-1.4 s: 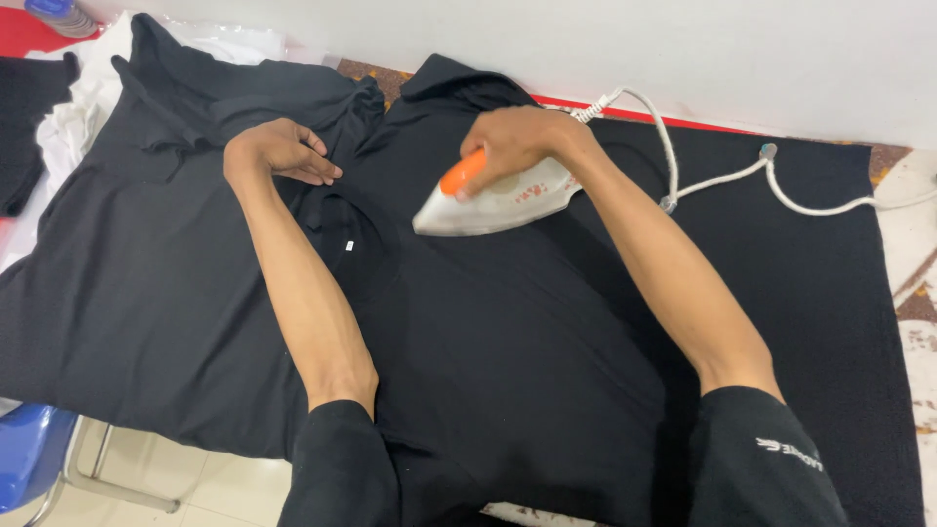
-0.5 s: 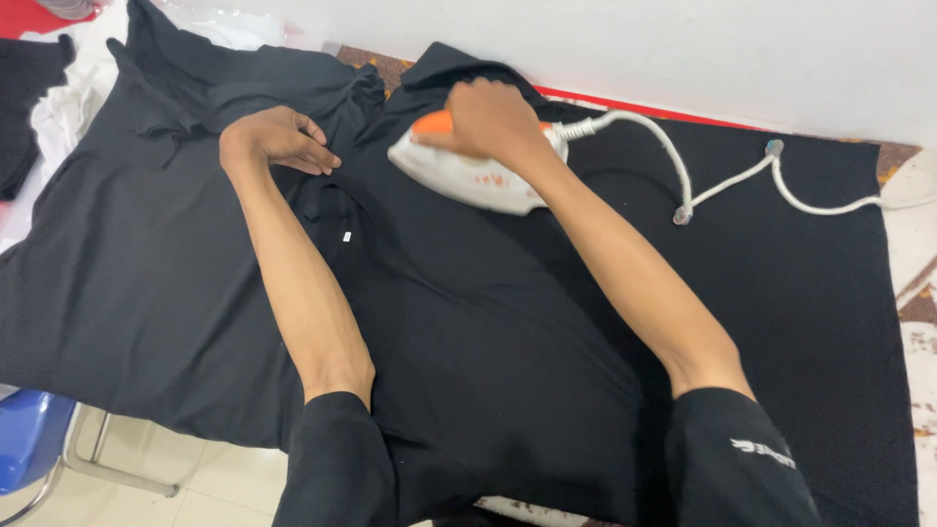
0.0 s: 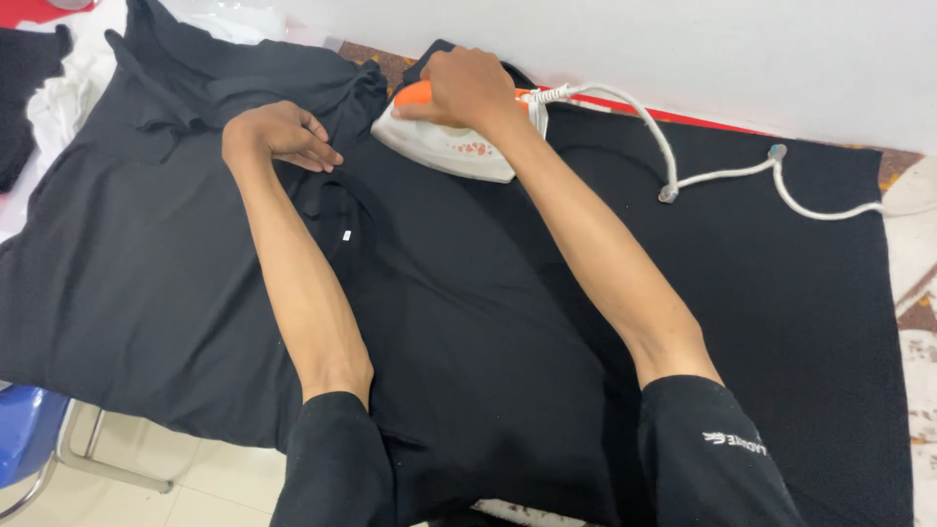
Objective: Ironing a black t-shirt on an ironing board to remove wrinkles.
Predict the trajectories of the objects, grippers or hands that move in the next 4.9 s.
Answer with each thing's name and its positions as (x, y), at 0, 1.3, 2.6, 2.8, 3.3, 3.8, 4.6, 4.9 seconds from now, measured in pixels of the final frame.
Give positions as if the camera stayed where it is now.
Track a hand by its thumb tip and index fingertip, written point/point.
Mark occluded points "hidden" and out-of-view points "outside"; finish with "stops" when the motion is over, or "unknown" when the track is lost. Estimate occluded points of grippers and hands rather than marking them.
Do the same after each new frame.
white iron with orange handle: (457, 138) (615, 147) (730, 255) (731, 340) (797, 258) (807, 205) (861, 389) (880, 404)
black t-shirt with white neck tag: (571, 310) (567, 303) (564, 297) (559, 293) (556, 295) (557, 297) (546, 287) (555, 281)
right hand: (389, 112)/(441, 103) (566, 108)/(622, 116) (697, 248)/(717, 238) (710, 371)/(709, 332) (758, 217)/(808, 226) (781, 145)/(835, 172) (854, 404)/(839, 366) (848, 393)/(861, 383)

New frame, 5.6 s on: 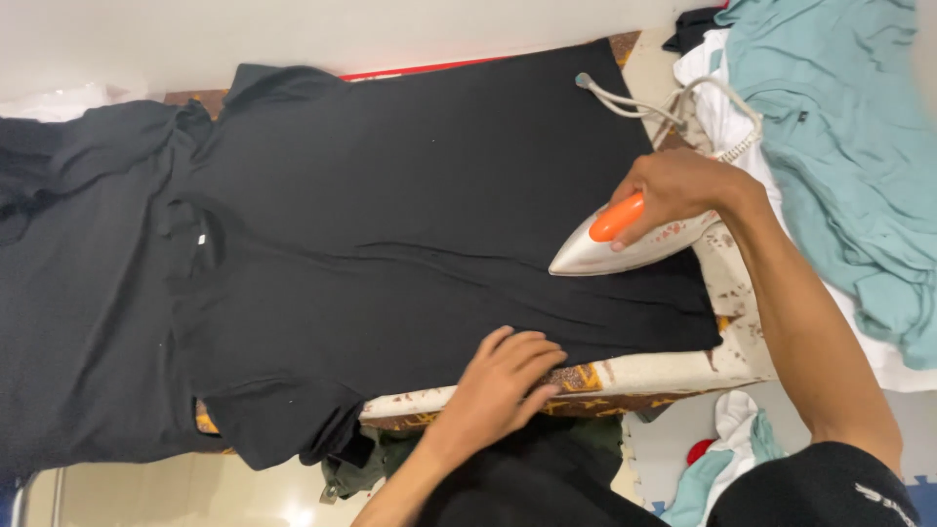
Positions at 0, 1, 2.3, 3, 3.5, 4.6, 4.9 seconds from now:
white iron with orange handle: (637, 234) (650, 243) (629, 279) (563, 278) (594, 286) (528, 206) (513, 186)
black t-shirt with white neck tag: (432, 228) (425, 226) (424, 234) (416, 225) (422, 234) (405, 244) (398, 242)
left hand: (559, 386)/(563, 356) (629, 376)/(652, 370) (491, 402)/(498, 393) (460, 394)/(450, 366) (355, 416)/(350, 415) (364, 406)/(349, 414) (402, 310)/(400, 266)
right hand: (617, 246)/(613, 226) (619, 250)/(624, 224) (589, 263)/(627, 265) (532, 288)/(549, 270) (551, 268)/(573, 257) (474, 182)/(531, 184) (463, 158)/(519, 153)

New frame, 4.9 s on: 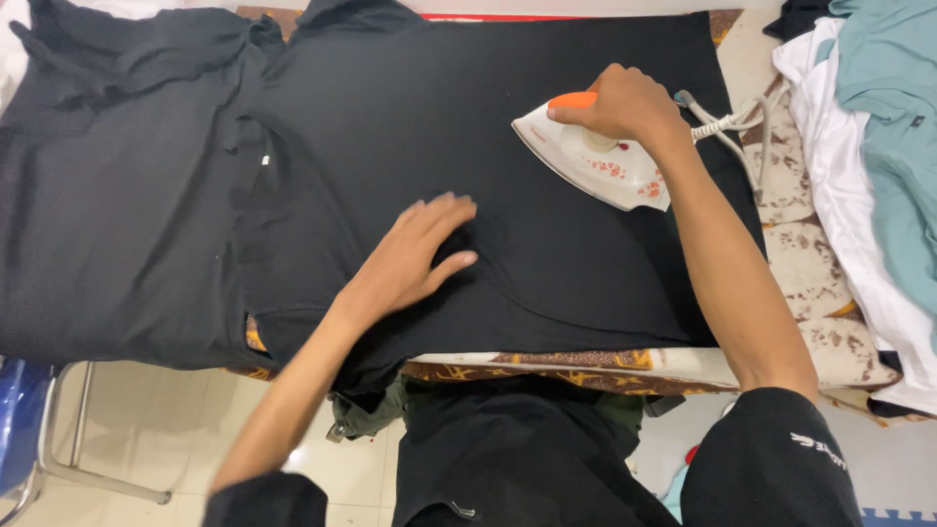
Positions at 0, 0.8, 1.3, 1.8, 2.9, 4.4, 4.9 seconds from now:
white iron with orange handle: (597, 149) (593, 148) (563, 264) (588, 199) (564, 189) (703, 312) (618, 186)
left hand: (471, 257)/(474, 212) (539, 335)/(536, 252) (451, 424)/(507, 415) (412, 347)/(413, 306) (405, 375)/(401, 354) (398, 362)/(397, 355) (299, 327)/(307, 312)
right hand: (550, 113)/(613, 115) (546, 114)/(603, 126) (528, 275)/(548, 256) (538, 163)/(592, 176) (516, 162)/(563, 168) (687, 333)/(726, 333) (574, 143)/(633, 166)

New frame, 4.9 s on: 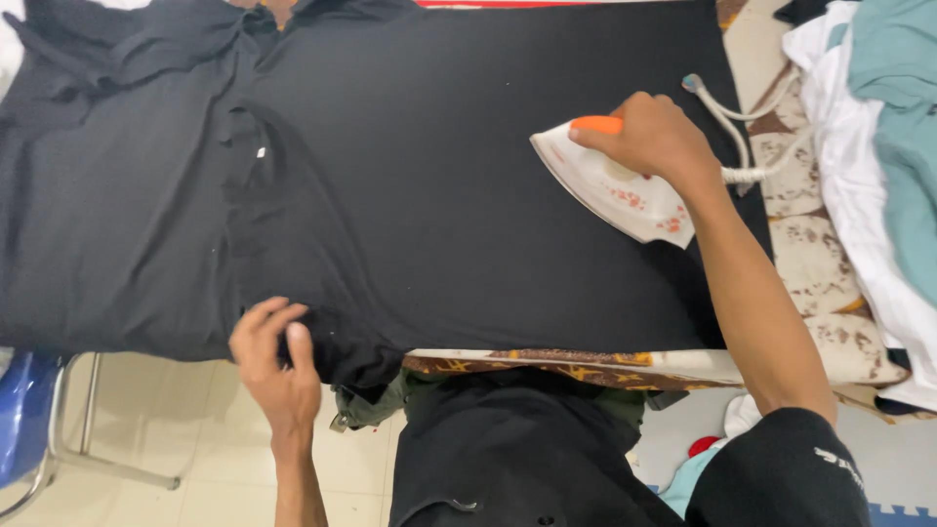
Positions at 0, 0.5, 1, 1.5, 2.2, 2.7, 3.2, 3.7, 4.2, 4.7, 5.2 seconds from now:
white iron with orange handle: (618, 179) (521, 266) (488, 196) (434, 281) (390, 274) (326, 252) (298, 234) (304, 214) (293, 256) (302, 223) (360, 158)
black t-shirt with white neck tag: (486, 179) (475, 180) (482, 188) (480, 192) (477, 200) (476, 203) (472, 204) (476, 202) (478, 205) (477, 204) (470, 206)
left hand: (292, 323)/(300, 308) (237, 300)/(227, 297) (227, 281)/(226, 282) (219, 299)/(215, 295) (239, 327)/(236, 331) (241, 324)/(237, 332) (237, 323)/(228, 342) (239, 326)/(235, 334) (241, 330)/(238, 333) (238, 332)/(234, 335) (236, 328)/(231, 347)
right hand: (573, 133)/(634, 157) (487, 293)/(495, 268) (432, 182)/(473, 175) (406, 316)/(411, 285) (352, 291)/(376, 265) (288, 285)/(305, 251) (242, 245)/(288, 214) (242, 219)/(271, 180) (246, 295)/(265, 254) (227, 222)/(266, 188) (306, 154)/(337, 139)

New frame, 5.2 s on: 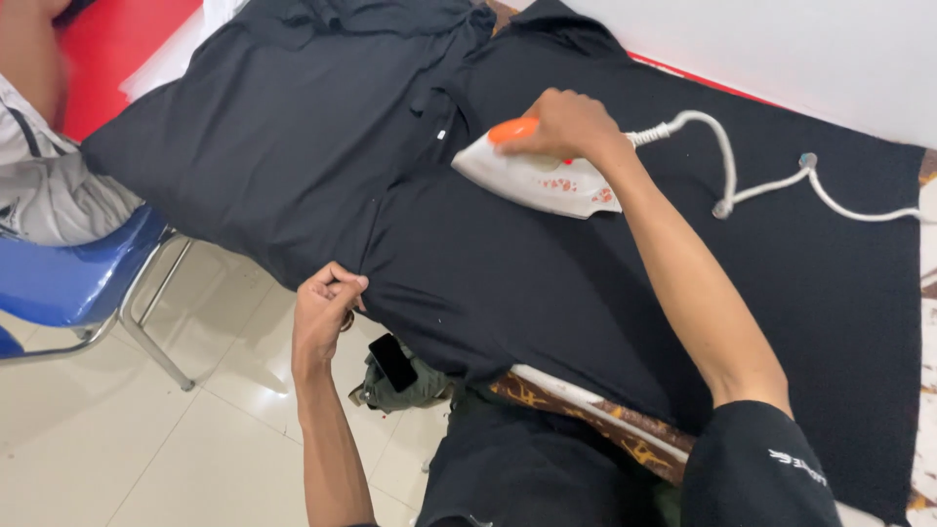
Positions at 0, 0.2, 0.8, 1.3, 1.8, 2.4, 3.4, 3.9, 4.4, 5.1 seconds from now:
white iron with orange handle: (539, 171) (542, 122) (537, 67) (541, 53) (550, 50) (649, 178) (791, 109) (838, 274) (842, 140) outside
black t-shirt with white neck tag: (615, 252) (613, 250) (613, 237) (615, 235) (615, 235) (623, 239) (611, 228) (608, 232) (607, 239) (608, 241)
left hand: (364, 277)/(355, 293) (363, 281)/(353, 292) (367, 279)/(356, 288) (369, 280)/(357, 291) (365, 280)/(354, 290) (358, 289)/(349, 291) (359, 280)/(348, 290) (348, 278)/(335, 286) stops
right hand: (498, 150)/(522, 146) (503, 102)/(558, 100) (509, 76)/(529, 73) (507, 41)/(540, 31) (507, 49)/(547, 48) (590, 256)/(605, 230) (719, 146)/(739, 154) (745, 332)/(739, 309) (751, 103)/(793, 131) outside

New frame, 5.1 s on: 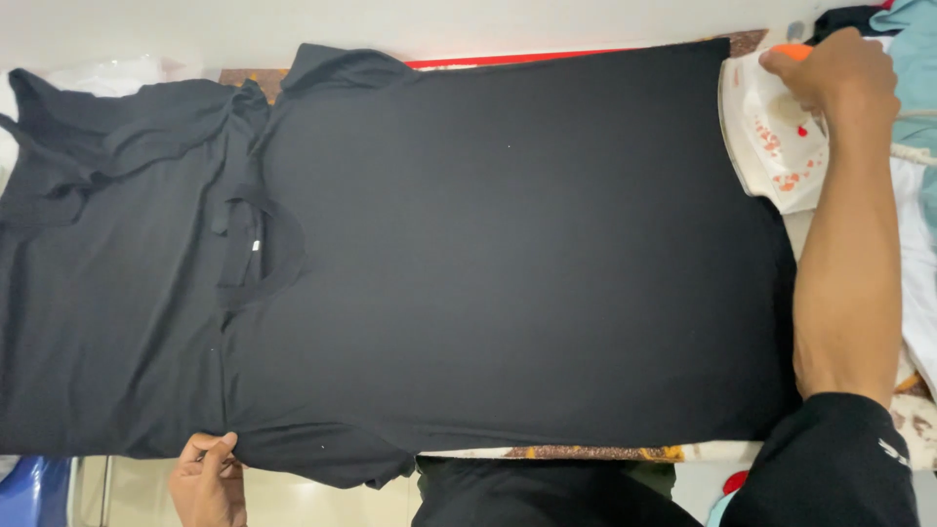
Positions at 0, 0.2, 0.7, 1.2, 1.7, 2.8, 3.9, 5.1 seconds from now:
white iron with orange handle: (776, 126) (802, 163) (792, 310) (911, 89) (826, 28) (709, 207) stops
black t-shirt with white neck tag: (490, 255) (494, 252) (491, 247) (491, 248) (494, 253) (487, 267) (487, 297) (504, 271)
left hand: (229, 435)/(221, 456) (231, 432)/(220, 457) (235, 432)/(230, 452) (235, 435)/(227, 456) (236, 439)/(227, 459) (328, 504)/(334, 467) (265, 369)/(303, 319) (310, 321)/(301, 312)
right hand: (764, 55)/(826, 65) (784, 89)/(856, 116) (745, 277)/(823, 283) outside outside (567, 222)/(571, 164) (402, 372)/(355, 303) (411, 322)/(401, 293)

